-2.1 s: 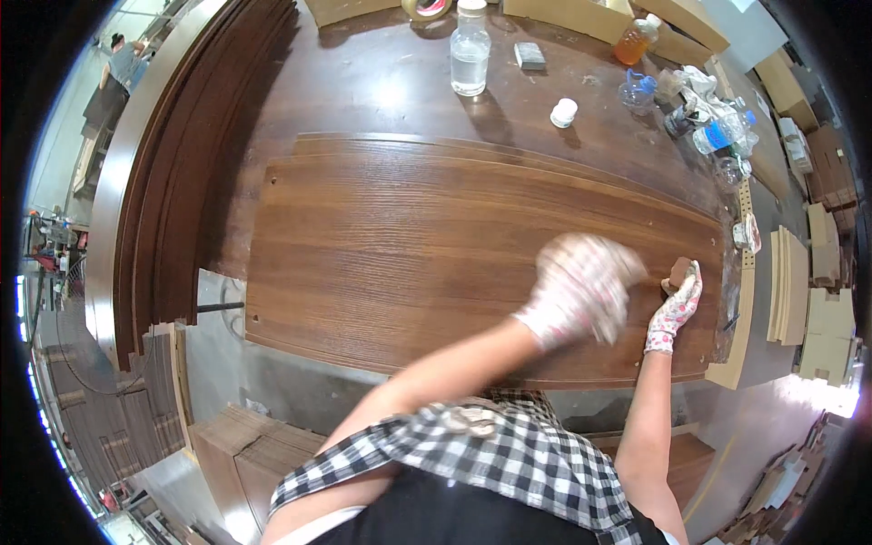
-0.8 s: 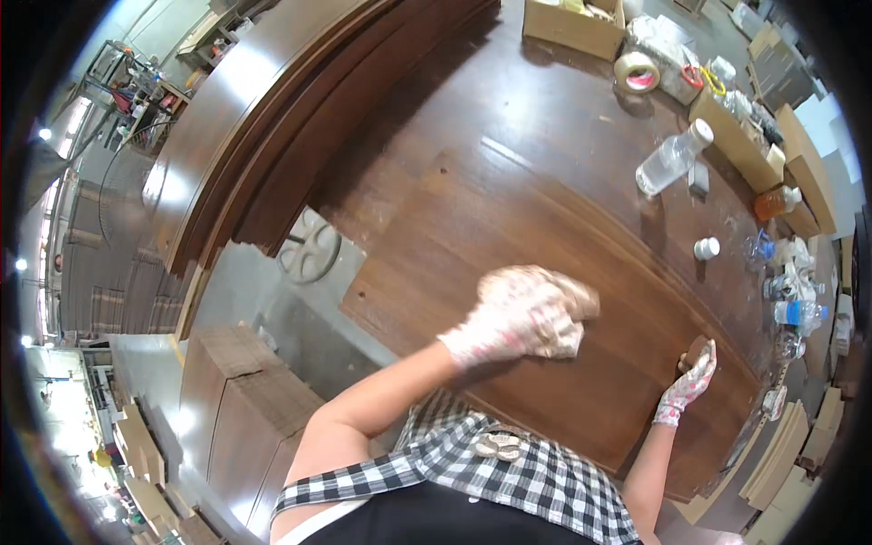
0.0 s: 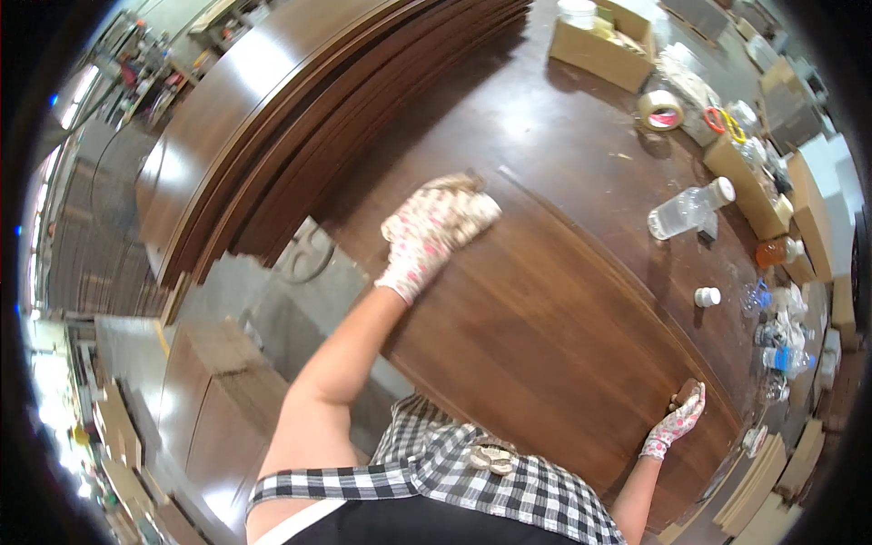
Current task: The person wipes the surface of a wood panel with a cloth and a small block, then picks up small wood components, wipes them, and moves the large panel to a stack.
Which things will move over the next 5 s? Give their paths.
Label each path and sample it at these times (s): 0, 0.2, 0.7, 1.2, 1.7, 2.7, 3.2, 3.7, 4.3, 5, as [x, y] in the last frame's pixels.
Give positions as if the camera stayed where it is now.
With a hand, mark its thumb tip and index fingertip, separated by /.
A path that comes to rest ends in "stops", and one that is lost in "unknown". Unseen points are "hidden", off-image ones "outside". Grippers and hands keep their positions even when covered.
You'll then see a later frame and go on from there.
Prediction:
stained cream cloth: [461, 207] [484, 278] [360, 261] [344, 246] [315, 265] [380, 326] [349, 238] [577, 355] [594, 353] [586, 438]
small sanding block: [685, 394] [691, 387] [690, 379] [686, 376] [686, 372] [689, 375] [692, 375] [625, 361] [543, 351] [618, 311]
left hand: [480, 222]/[475, 206] [476, 296]/[482, 277] [360, 288]/[356, 268] [341, 258]/[346, 236] [313, 279]/[308, 266] [379, 319]/[377, 321] [360, 259]/[356, 251] [552, 349]/[567, 320] [530, 354]/[556, 328] [609, 312]/[621, 294]
right hand: [698, 390]/[701, 379] [702, 389]/[705, 378] [699, 379]/[704, 366] [696, 377]/[701, 364] [697, 372]/[701, 361] [699, 375]/[702, 363] [699, 376]/[706, 363] [617, 369]/[648, 352] [542, 357]/[571, 324] [590, 443]/[617, 442]

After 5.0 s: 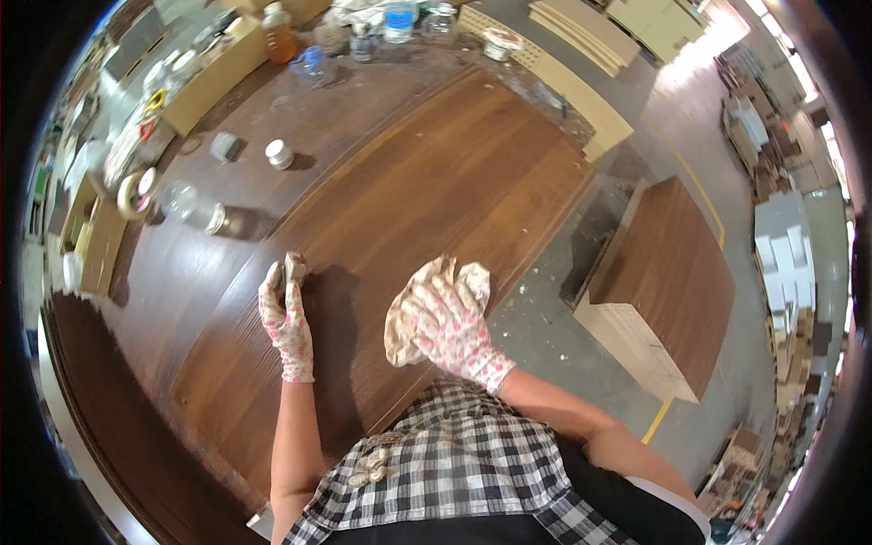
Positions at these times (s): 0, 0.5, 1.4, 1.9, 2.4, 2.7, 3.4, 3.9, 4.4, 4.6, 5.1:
stained cream cloth: [429, 307] [494, 264] [618, 150] [539, 121] [506, 92] [453, 133] [424, 143] [202, 359] [359, 207] [425, 167] [485, 112]
small sanding block: [292, 270] [277, 281] [345, 218] [336, 220] [329, 226] [319, 236] [236, 375] [253, 474] [233, 438] [245, 390] [377, 234]
left hand: [290, 284]/[276, 266] [272, 293]/[255, 275] [340, 231]/[318, 214] [330, 236]/[305, 218] [327, 243]/[301, 230] [318, 251]/[292, 238] [245, 394]/[226, 389] [271, 506]/[256, 502] [241, 454]/[224, 446] [249, 410]/[231, 397] [368, 256]/[350, 237]
right hand: [435, 302]/[442, 265] [498, 262]/[504, 232] [617, 144]/[616, 144] [534, 115]/[532, 124] [502, 86]/[505, 77] [460, 126]/[457, 110] [405, 161]/[403, 141] [211, 395]/[197, 381] [356, 218]/[350, 206] [406, 182]/[404, 171] [477, 117]/[469, 101]

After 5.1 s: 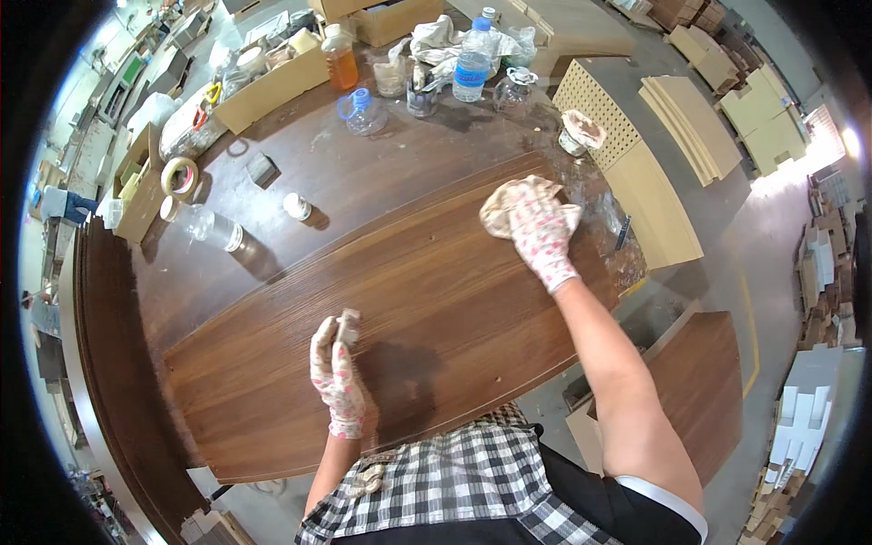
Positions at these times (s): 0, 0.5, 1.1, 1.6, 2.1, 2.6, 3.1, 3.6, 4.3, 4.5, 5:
stained cream cloth: [523, 207] [436, 254] [416, 266] [372, 297] [368, 296] [359, 297] [353, 295] [346, 285] [349, 311] [280, 335] [213, 360]
small sanding block: [349, 326] [363, 278] [467, 222] [434, 192] [505, 151] [502, 157] [542, 196] [611, 309] [506, 378] [575, 340] [555, 358]
left hand: [333, 345]/[324, 320] [356, 299]/[338, 269] [430, 303]/[403, 252] [383, 324]/[372, 306] [377, 325]/[369, 310] [366, 322]/[358, 309] [359, 320]/[353, 305] [350, 309]/[344, 294] [348, 334]/[339, 318] [286, 353]/[280, 342] [219, 367]/[217, 352]
right hand: [510, 213]/[509, 191] [460, 244]/[454, 222] [474, 233]/[468, 217] [444, 196]/[441, 194] [503, 162]/[501, 157] [510, 156]/[506, 153] [547, 207]/[544, 192] [604, 323]/[617, 298] [513, 379]/[523, 361] [560, 346]/[572, 336] [539, 364]/[542, 358]

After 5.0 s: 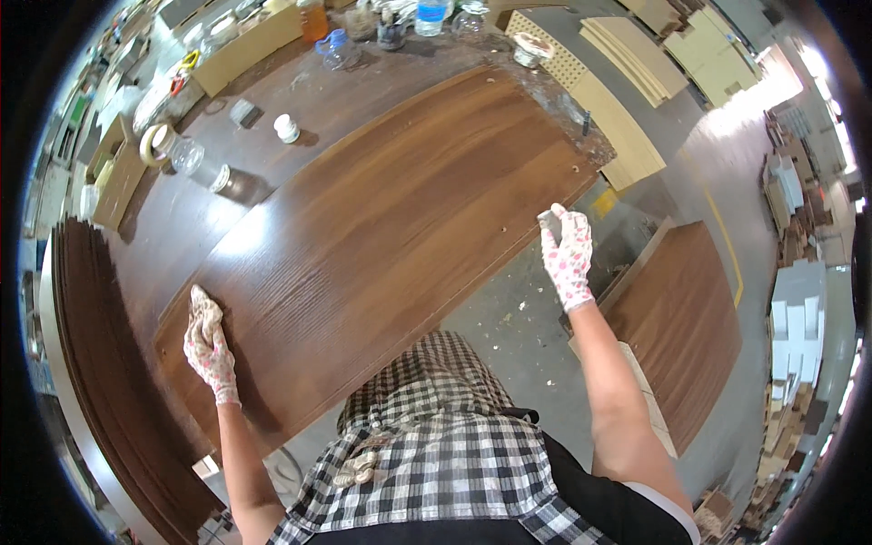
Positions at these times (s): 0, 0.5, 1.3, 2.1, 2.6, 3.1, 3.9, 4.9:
stained cream cloth: [203, 316] [200, 322] [213, 310] [207, 367] [204, 372] [205, 366] [201, 370] [323, 326]
small sanding block: [550, 223] [575, 200] [421, 319] [287, 445] [279, 457] [263, 459] [347, 383] [517, 241]
left hand: [209, 323]/[206, 307] [206, 328]/[200, 320] [224, 317]/[212, 308] [219, 381]/[206, 367] [215, 382]/[200, 367] [218, 379]/[202, 363] [214, 384]/[199, 373] [316, 350]/[306, 334]
right hand: [537, 232]/[538, 226] [568, 199]/[577, 189] [419, 333]/[410, 327] [304, 448]/[271, 440] [296, 460]/[263, 454] [281, 466]/[253, 457] [346, 393]/[338, 382] [509, 241]/[517, 224]

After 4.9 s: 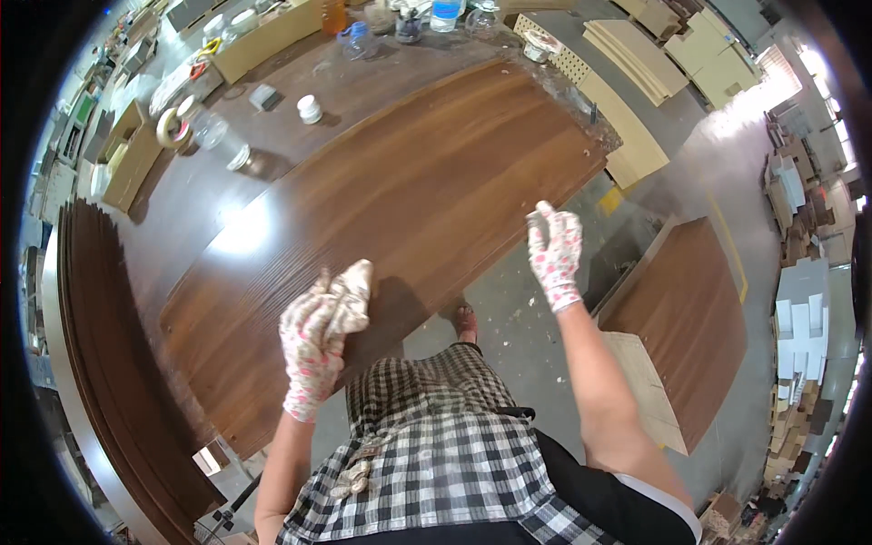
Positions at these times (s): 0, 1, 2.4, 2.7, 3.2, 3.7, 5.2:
stained cream cloth: [345, 297] [569, 182] [297, 466] [270, 471] [226, 423] [233, 392] [206, 352]
small sanding block: [538, 222] [644, 242] [221, 409] [203, 375] [167, 316] [168, 304] [300, 170]
left hand: [335, 322]/[326, 303] [587, 206]/[599, 182] [300, 468]/[292, 464] [282, 479]/[273, 479] [249, 449]/[231, 447] [247, 413]/[228, 401] [218, 378]/[200, 366]
right hand: [530, 222]/[538, 205] [646, 236]/[646, 226] [230, 417]/[220, 420] [212, 388]/[207, 387] [176, 330]/[168, 329] [170, 302]/[161, 298] [294, 171]/[297, 165]

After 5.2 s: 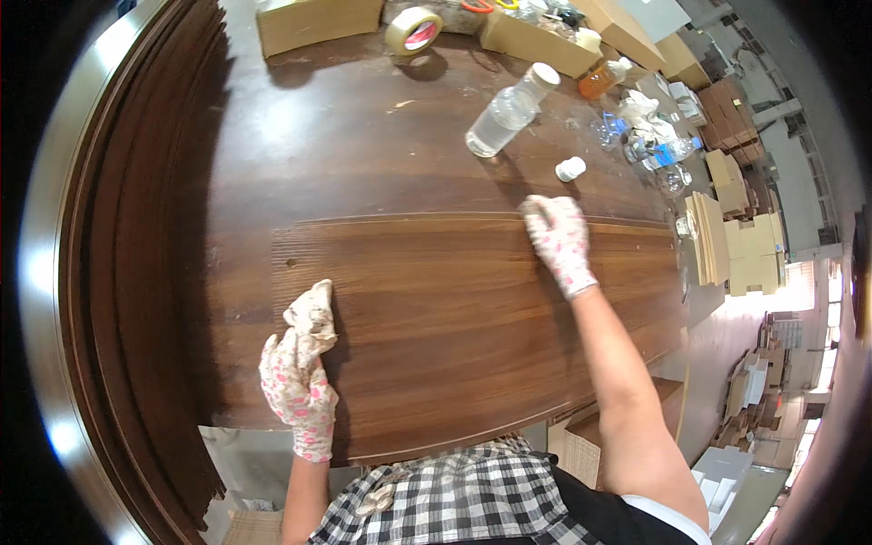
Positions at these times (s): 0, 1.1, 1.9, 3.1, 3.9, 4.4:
stained cream cloth: [311, 322] [532, 304] [544, 304] [546, 306] [543, 310] [528, 314]
small sanding block: [533, 211] [641, 231] [628, 257] [607, 221] [645, 226] [672, 229]
left hand: [311, 360]/[294, 337] [529, 329]/[533, 308] [542, 317]/[541, 310] [544, 321]/[544, 312] [539, 324]/[540, 313] [526, 331]/[523, 320]
right hand: [530, 209]/[534, 204] [654, 233]/[643, 228] [641, 253]/[642, 236] [600, 221]/[602, 204] [637, 222]/[638, 222] [665, 224]/[668, 222]

